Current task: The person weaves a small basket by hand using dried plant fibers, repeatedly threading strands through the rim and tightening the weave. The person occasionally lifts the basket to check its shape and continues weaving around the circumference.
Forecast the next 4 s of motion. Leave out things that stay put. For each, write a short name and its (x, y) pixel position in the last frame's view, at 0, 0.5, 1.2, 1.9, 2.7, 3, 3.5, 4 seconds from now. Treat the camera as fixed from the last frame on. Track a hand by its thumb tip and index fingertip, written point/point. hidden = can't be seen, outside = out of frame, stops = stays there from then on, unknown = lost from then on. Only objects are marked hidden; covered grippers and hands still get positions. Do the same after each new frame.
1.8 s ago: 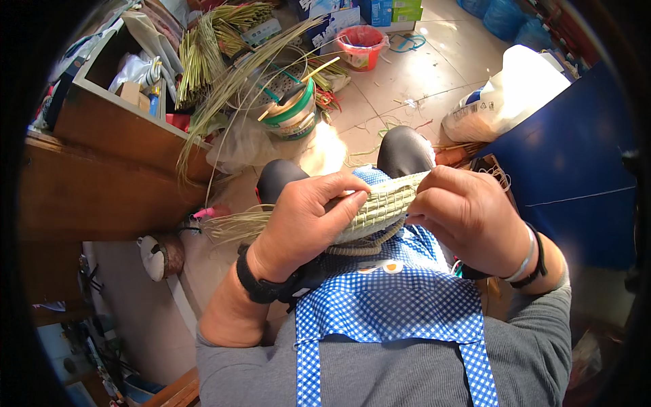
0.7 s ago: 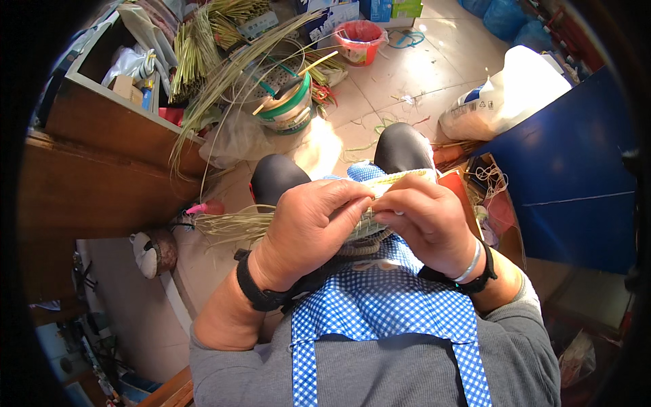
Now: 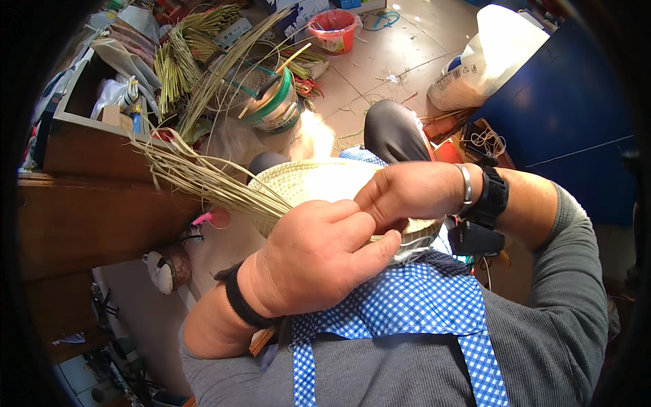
woven straw basket: (336, 198) (359, 205) (363, 191) (359, 193) (345, 197) (352, 190) (356, 185) (349, 188)
needle with white thread: (407, 86) (426, 48) (353, 156) (300, 93) (351, 134) (303, 81) (371, 138) (390, 183)
left hand: (372, 255)/(398, 238) (343, 213)/(347, 200) (354, 193)/(359, 171) (358, 209)/(352, 180) (336, 181)/(332, 174) (341, 174)/(339, 168) (342, 170)/(347, 157) (337, 169)/(338, 159)
right hand: (361, 227)/(371, 237) (412, 41)/(409, 44) (366, 153)/(359, 170) (307, 93)/(320, 115) (354, 144)/(363, 146) (312, 84)/(310, 104) (391, 134)/(373, 128) (385, 185)/(379, 179)

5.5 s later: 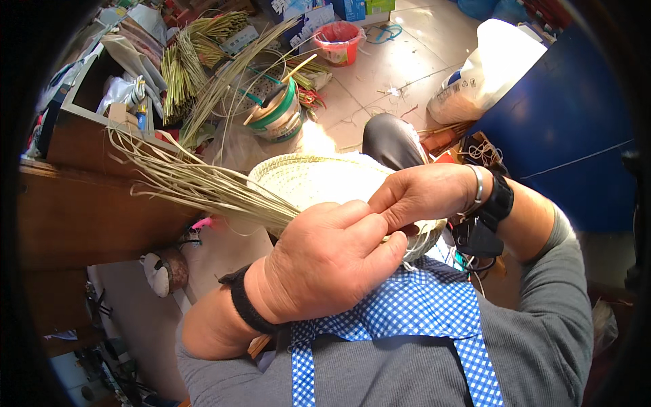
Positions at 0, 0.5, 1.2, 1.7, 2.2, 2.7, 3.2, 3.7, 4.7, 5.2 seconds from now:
woven straw basket: (336, 191) (364, 213) (361, 198) (360, 198) (349, 195) (353, 196) (361, 194) (358, 193) (352, 202) (359, 188)
needle with white thread: hidden (384, 106) (366, 135) (377, 135) (368, 138) (361, 141) (318, 143) hidden hidden hidden
left hand: (373, 257)/(396, 238) (346, 210)/(351, 200) (351, 196)/(349, 186) (353, 217)/(353, 186) (353, 207)/(348, 175) (344, 181)/(339, 176) (346, 177)/(346, 168) (347, 174)/(351, 164) (344, 182)/(349, 172) (364, 220)/(370, 203)
right hand: (372, 227)/(385, 243) (386, 85)/(376, 89) (369, 136)/(364, 156) (381, 113)/(381, 139) (345, 127)/(357, 138) (362, 137)/(371, 143) (326, 134)/(323, 137) (426, 185)/(415, 183) (367, 185)/(366, 179) (394, 180)/(392, 168)

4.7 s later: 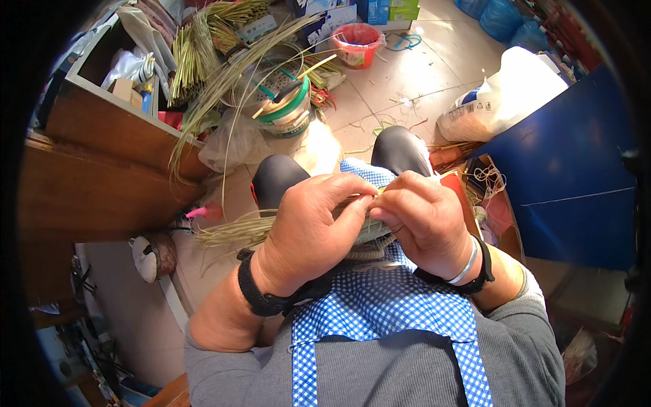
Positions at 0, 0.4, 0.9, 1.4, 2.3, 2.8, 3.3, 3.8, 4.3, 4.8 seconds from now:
woven straw basket: (369, 224) (381, 212) (370, 217) (380, 222) (376, 220) (375, 225) (373, 213) (367, 220) (365, 222) (372, 237)
needle with white thread: hidden hidden (381, 151) (396, 159) (410, 160) (320, 121) (366, 165) (402, 203) (390, 211) (424, 147)
left hand: (364, 202)/(370, 192) (381, 244)/(391, 229) (389, 269)/(406, 259) (369, 213)/(379, 200) (351, 211)/(363, 193) (363, 211)/(363, 204) (365, 200)/(370, 189) (359, 204)/(365, 194) (361, 205)/(367, 196) (371, 221)/(383, 205)
right hand: (388, 209)/(387, 203) (417, 210)/(417, 198) (389, 159)/(383, 165) (404, 142)/(396, 146) (410, 151)/(403, 170) (326, 120)/(336, 150) (435, 197)/(432, 194) (413, 202)/(403, 203) (394, 215)/(390, 209) (395, 230)/(396, 220)

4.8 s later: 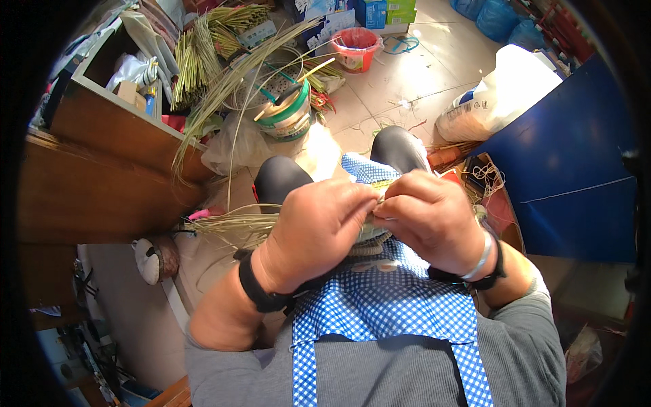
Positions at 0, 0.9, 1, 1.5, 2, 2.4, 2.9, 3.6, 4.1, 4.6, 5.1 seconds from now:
woven straw basket: (368, 226) (377, 218) (378, 214) (370, 205) (372, 210) (371, 205) (365, 206) (362, 212) (366, 211) (366, 211) (370, 224)
needle with white thread: (417, 139) (448, 71) (406, 106) (379, 139) (352, 144) (374, 166) (395, 187) (371, 198) (388, 191) (382, 197) (382, 194)
left hand: (368, 211)/(379, 195) (363, 208)/(372, 200) (361, 200)/(370, 190) (350, 196)/(353, 183) (355, 195)/(357, 188) (361, 188)/(361, 176) (354, 190)/(359, 183) (357, 194)/(362, 187) (355, 192)/(361, 185) (356, 195)/(362, 186) (363, 211)/(375, 199)
right hand: (391, 218)/(392, 208) (433, 69)/(429, 76) (410, 107)/(405, 109) (385, 120)/(386, 147) (348, 132)/(347, 152) (434, 193)/(428, 186) (408, 190)/(401, 187) (374, 206)/(380, 197) (399, 188)/(393, 186) (388, 200)/(385, 194) (387, 230)/(389, 209)

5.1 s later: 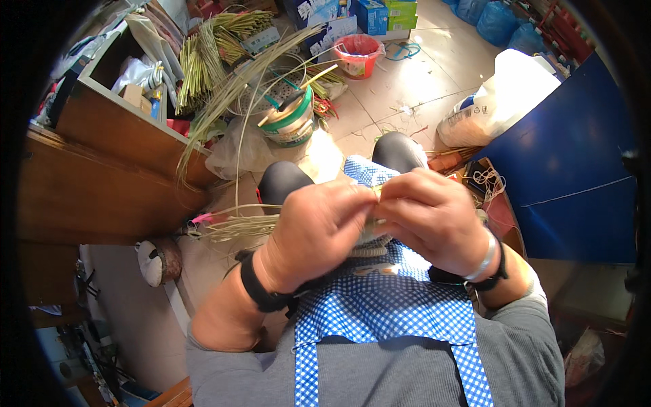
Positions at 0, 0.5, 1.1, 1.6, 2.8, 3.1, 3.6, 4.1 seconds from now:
woven straw basket: (370, 226) (350, 216) (371, 217) (376, 219) (375, 228) (379, 222) (377, 220) (368, 220)
needle with white thread: (382, 197) (382, 194) (446, 154) (380, 112) (378, 169) (371, 111) (384, 133) hidden
left hand: (363, 214)/(375, 202) (398, 282)/(411, 269) (352, 206)/(367, 197) (361, 207)/(366, 199) (375, 215)/(370, 199) (368, 199)/(366, 197) (363, 194)/(369, 187) (366, 197)/(372, 189)
right hand: (387, 232)/(388, 211) (380, 178)/(377, 197) (452, 147)/(452, 146) (391, 90)/(374, 102) (382, 176)/(382, 176) (360, 100)/(351, 115) (395, 141)/(373, 123) (423, 207)/(416, 197)

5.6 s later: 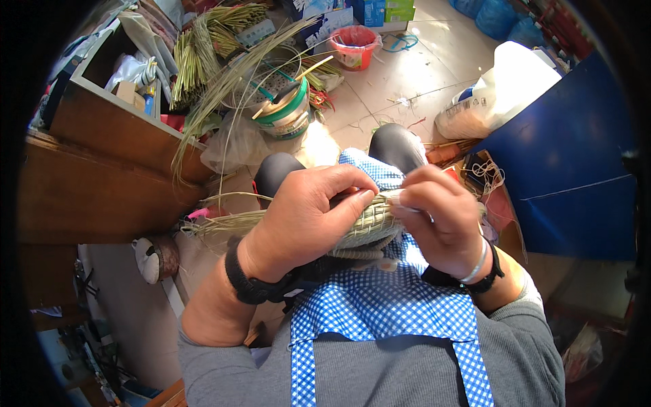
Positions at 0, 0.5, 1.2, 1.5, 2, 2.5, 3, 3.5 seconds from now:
woven straw basket: (366, 224) (367, 211) (381, 223) (375, 213) (371, 214) (374, 215) (366, 208) (306, 16)
needle with white thread: (399, 207) (419, 267) (423, 80) (442, 189) (323, 116) (333, 92) (317, 51) (296, 5)
left hand: (367, 198)/(372, 191) (383, 274)/(397, 264) (363, 223)/(373, 214) (369, 210)/(373, 199) (371, 239)/(366, 204) (362, 227)/(353, 191) (365, 213)/(336, 168) (188, 37)/(192, 35)
right hand: (392, 211)/(389, 203) (383, 249)/(386, 264) (420, 85)/(415, 92) (454, 192)/(451, 190) (330, 111)/(335, 141) (344, 103)/(345, 110) (434, 191)/(435, 185) (393, 117)/(379, 103)

